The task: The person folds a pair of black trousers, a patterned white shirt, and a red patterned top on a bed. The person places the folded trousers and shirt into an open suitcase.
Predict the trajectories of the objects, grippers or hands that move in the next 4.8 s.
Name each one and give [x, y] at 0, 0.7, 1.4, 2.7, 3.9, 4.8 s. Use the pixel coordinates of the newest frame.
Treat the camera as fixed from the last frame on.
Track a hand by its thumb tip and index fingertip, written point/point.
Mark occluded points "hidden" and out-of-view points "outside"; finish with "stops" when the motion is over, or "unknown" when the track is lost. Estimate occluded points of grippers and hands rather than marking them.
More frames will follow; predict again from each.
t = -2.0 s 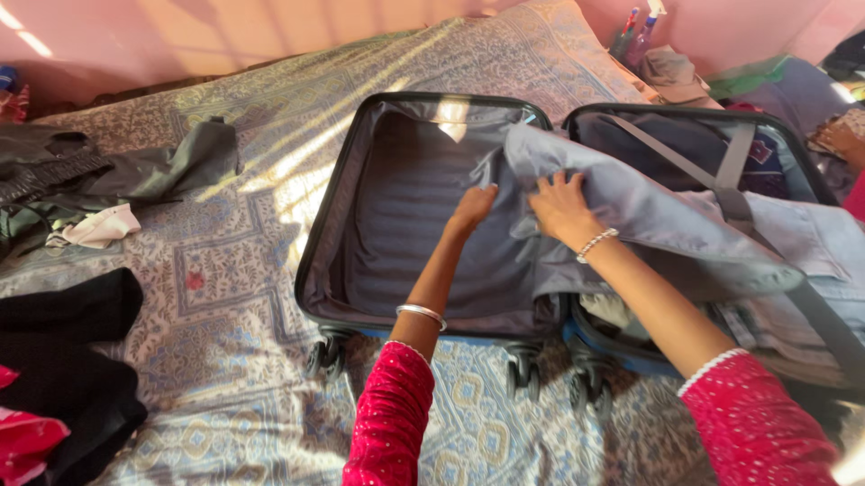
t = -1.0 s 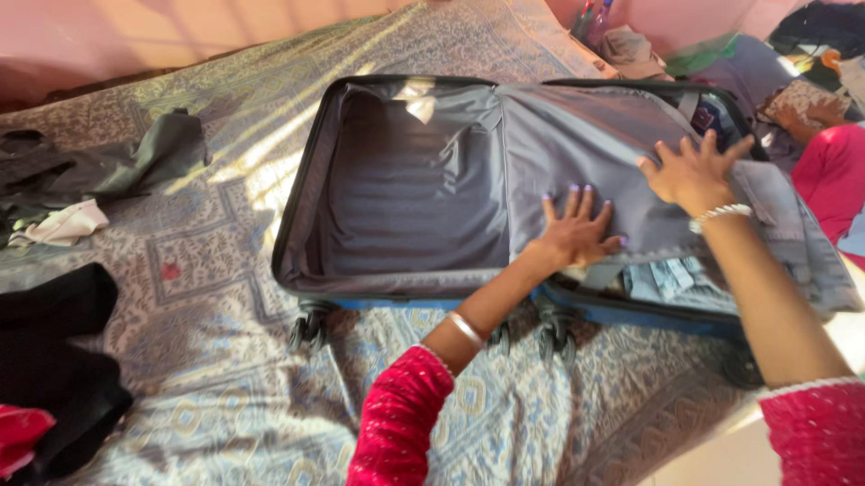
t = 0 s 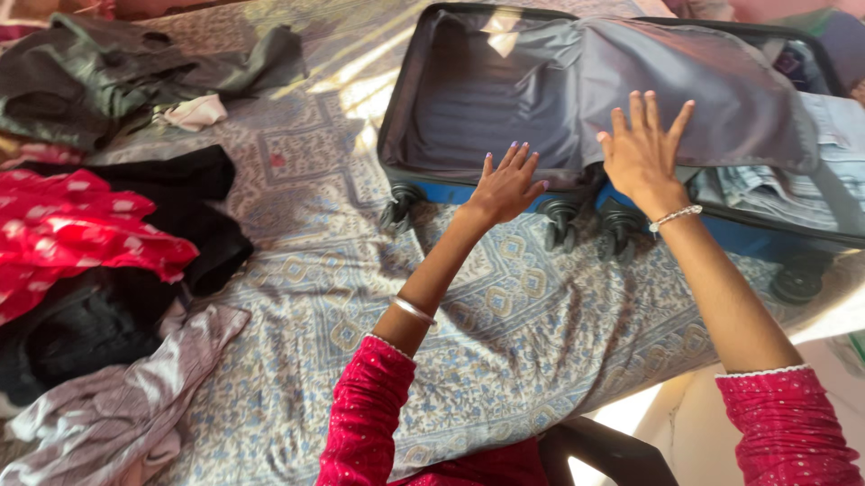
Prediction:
black trousers: [122, 277] [122, 277] [122, 277] [113, 234] [219, 192] [271, 234]
red patterned top: [78, 232] [78, 232] [31, 223] [190, 266] stops
left hand: [545, 183]/[533, 151] [186, 283]/[150, 256] [157, 306]/[117, 277] [165, 269]/[152, 286] [212, 301]/[185, 262] [203, 367]/[205, 354]
right hand: [601, 136]/[618, 111] [290, 255]/[283, 228] [86, 240]/[62, 231] [167, 350]/[140, 311] [305, 209]/[288, 176] [377, 230]/[380, 186]

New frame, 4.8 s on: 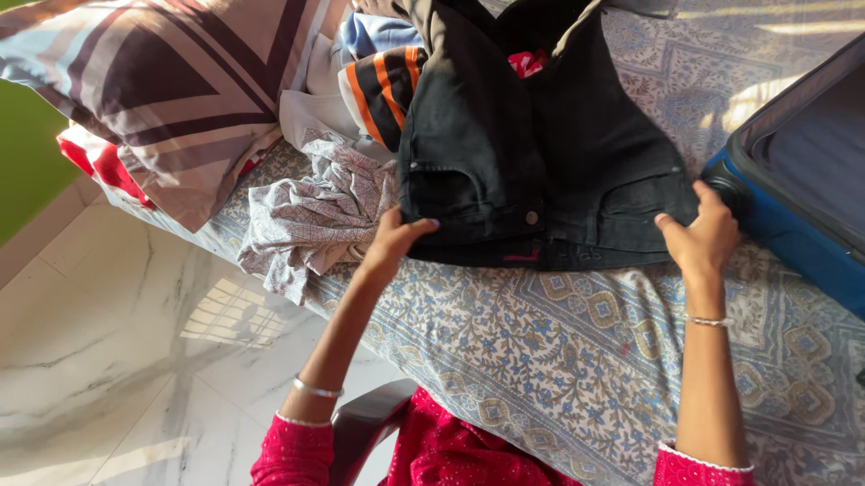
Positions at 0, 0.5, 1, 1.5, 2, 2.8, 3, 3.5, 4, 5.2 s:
black trousers: [527, 149] [484, 119] [612, 187] [612, 199] [598, 201] [639, 92] [645, 64] [601, 236] [596, 249] [520, 229]
left hand: [436, 219]/[432, 210] [528, 241]/[522, 204] [483, 142]/[501, 72] [616, 138]/[656, 107] [616, 167]/[639, 163] outside [448, 68]/[442, 11] [473, 240]/[456, 224] [471, 156]/[468, 127] [312, 143]/[324, 137]
right hand: [655, 212]/[699, 173] [537, 279]/[540, 203] [753, 293]/[745, 249] [756, 304]/[789, 284] [709, 263]/[747, 232] [817, 171]/outside outside [774, 384]/[770, 336] [697, 339]/[744, 335] [474, 269]/[471, 231]

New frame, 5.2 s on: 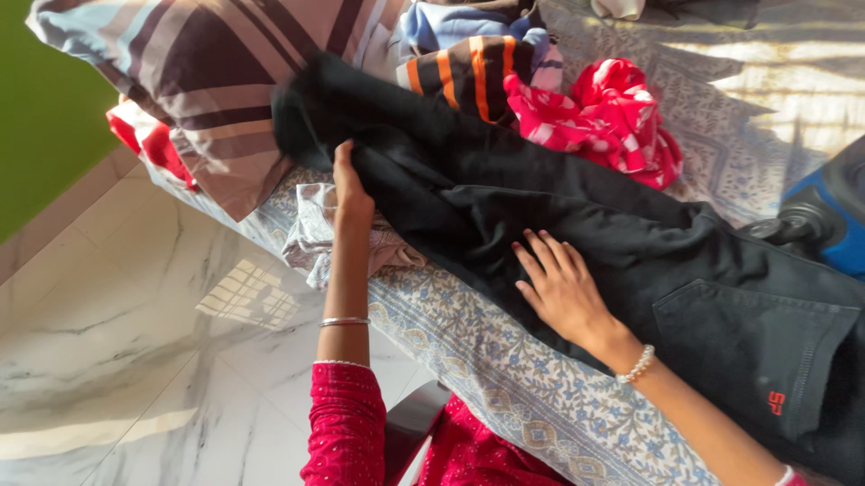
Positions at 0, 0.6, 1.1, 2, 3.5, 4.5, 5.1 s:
black trousers: [568, 243] [528, 244] [559, 241] [608, 256] [578, 237] [591, 239] [721, 284]
left hand: [350, 136]/[360, 129] [325, 162]/[330, 198] [317, 130]/[334, 116] [667, 339]/[735, 313] [325, 114]/[321, 116] [356, 129]/[343, 108] [752, 346]/outside
right hand: [519, 282]/[519, 243] [541, 200]/[543, 183] [556, 190]/[558, 167] [843, 344]/[855, 309] [499, 218]/[506, 185] [584, 179]/[603, 154] outside

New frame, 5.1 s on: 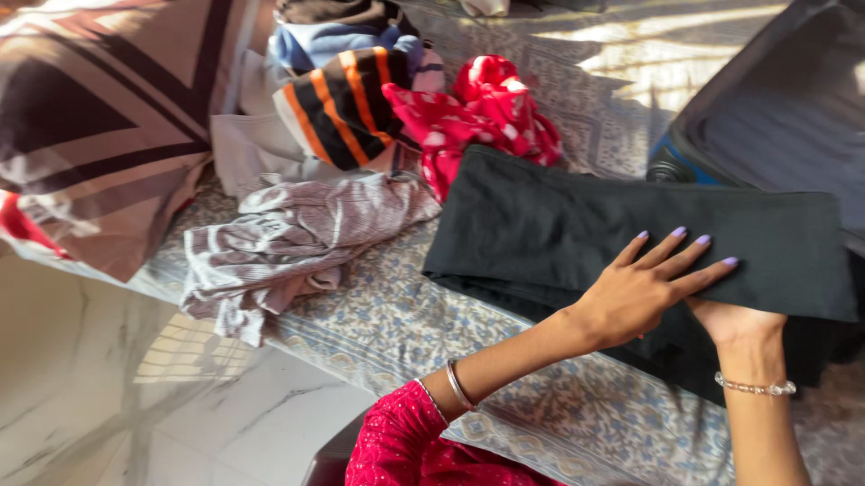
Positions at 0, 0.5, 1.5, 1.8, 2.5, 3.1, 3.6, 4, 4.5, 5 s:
black trousers: [622, 250] [609, 265] [610, 266] [623, 279] [630, 272] [640, 278] [634, 287] [638, 282] [590, 317] [602, 313]
left hand: [654, 300]/[734, 261] [653, 334]/[703, 309] [743, 326]/[747, 291] [812, 368]/[823, 324] [749, 374]/[786, 316] [747, 376]/[776, 319] [501, 218]/[483, 209] [502, 219]/[493, 215] [457, 285]/[414, 242] [534, 323]/[520, 256]
right hand: [791, 244]/[735, 212] [776, 285]/[793, 268] [787, 330]/[773, 327] [789, 348]/[787, 328] [797, 336]/[809, 340] [778, 337]/[832, 335] [778, 345]/[773, 345] [769, 343]/[790, 342] [738, 352]/[780, 344] [774, 347]/[758, 323]

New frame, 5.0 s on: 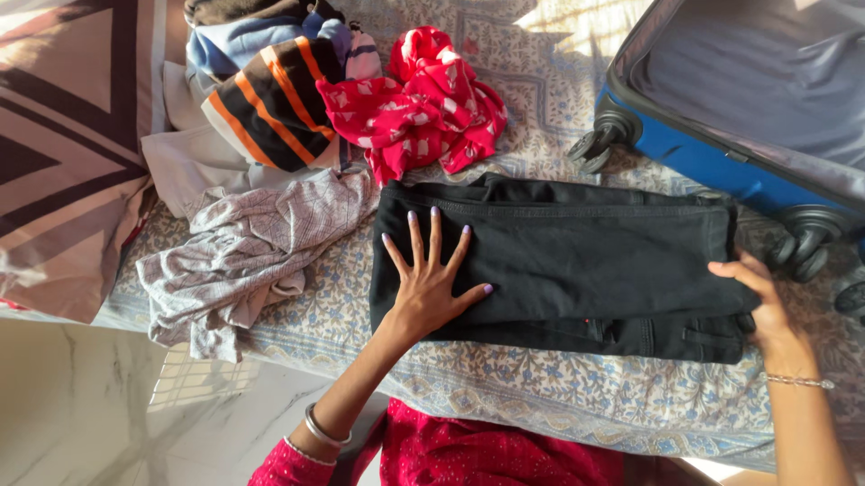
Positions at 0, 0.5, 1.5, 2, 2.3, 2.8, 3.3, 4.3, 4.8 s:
blue suitcase with grey lining: [750, 101] [750, 101] [750, 101] [750, 101] [750, 101] [750, 101] [750, 101] [750, 101] outside
black trousers: [557, 267] [536, 247] [441, 259] [438, 259] [465, 252] [687, 73] [787, 47] [794, 64] [774, 52]
left hand: [490, 290]/[465, 227] [585, 245]/[564, 200] [387, 272]/[393, 267] [389, 275]/[365, 261] [399, 258]/[402, 247] [566, 67]/[566, 68] [698, 39]/[690, 51] [734, 68]/[737, 26] [674, 145]/[644, 154]
right hand: [721, 268]/[705, 248] [616, 191]/[662, 127] [400, 278]/[397, 213] [465, 220]/[483, 185] [526, 235]/[526, 219] [762, 126]/[745, 87] [839, 73]/[857, 59] [772, 103]/[825, 78] [693, 145]/[697, 135]

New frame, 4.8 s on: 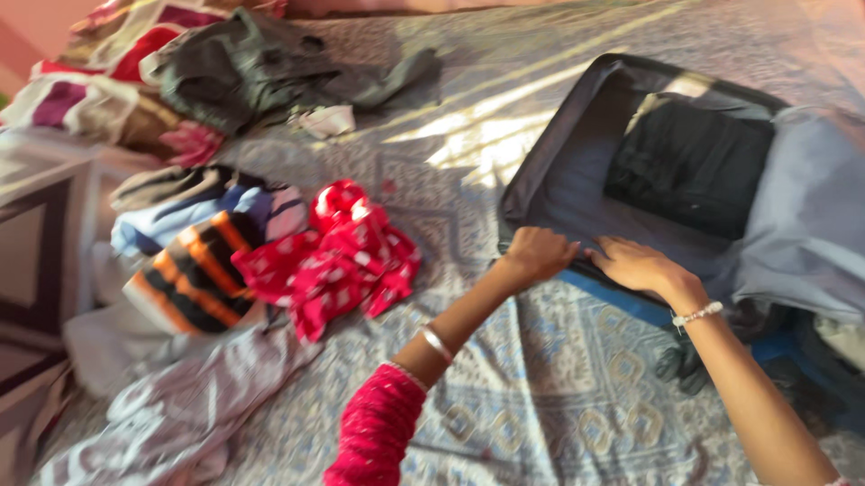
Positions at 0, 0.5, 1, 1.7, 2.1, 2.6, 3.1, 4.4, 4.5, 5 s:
blue suitcase with grey lining: [716, 209] [564, 292] outside outside outside outside outside outside outside [618, 446]
patterned white shirt: [182, 405] [182, 405] [185, 393] [324, 354] [408, 338] [414, 329] [453, 347] [393, 333] stops
left hand: [579, 250]/[557, 256] [524, 303]/[530, 263] [186, 417]/[149, 396] [146, 411]/[103, 382] [160, 357]/[167, 340] [311, 350]/[310, 343] [306, 428]/[334, 414] [433, 314]/[432, 277] [489, 308]/[498, 273] [540, 295]/[569, 258]
right hand: [597, 249]/[605, 235] [545, 278]/[550, 257] [243, 400]/[218, 370] [406, 314]/[419, 296] [612, 290]/[626, 285] [531, 332]/[545, 316] [349, 312]/[337, 278] [559, 313]/[553, 294] [588, 318]/[585, 299] [609, 334]/[622, 304]

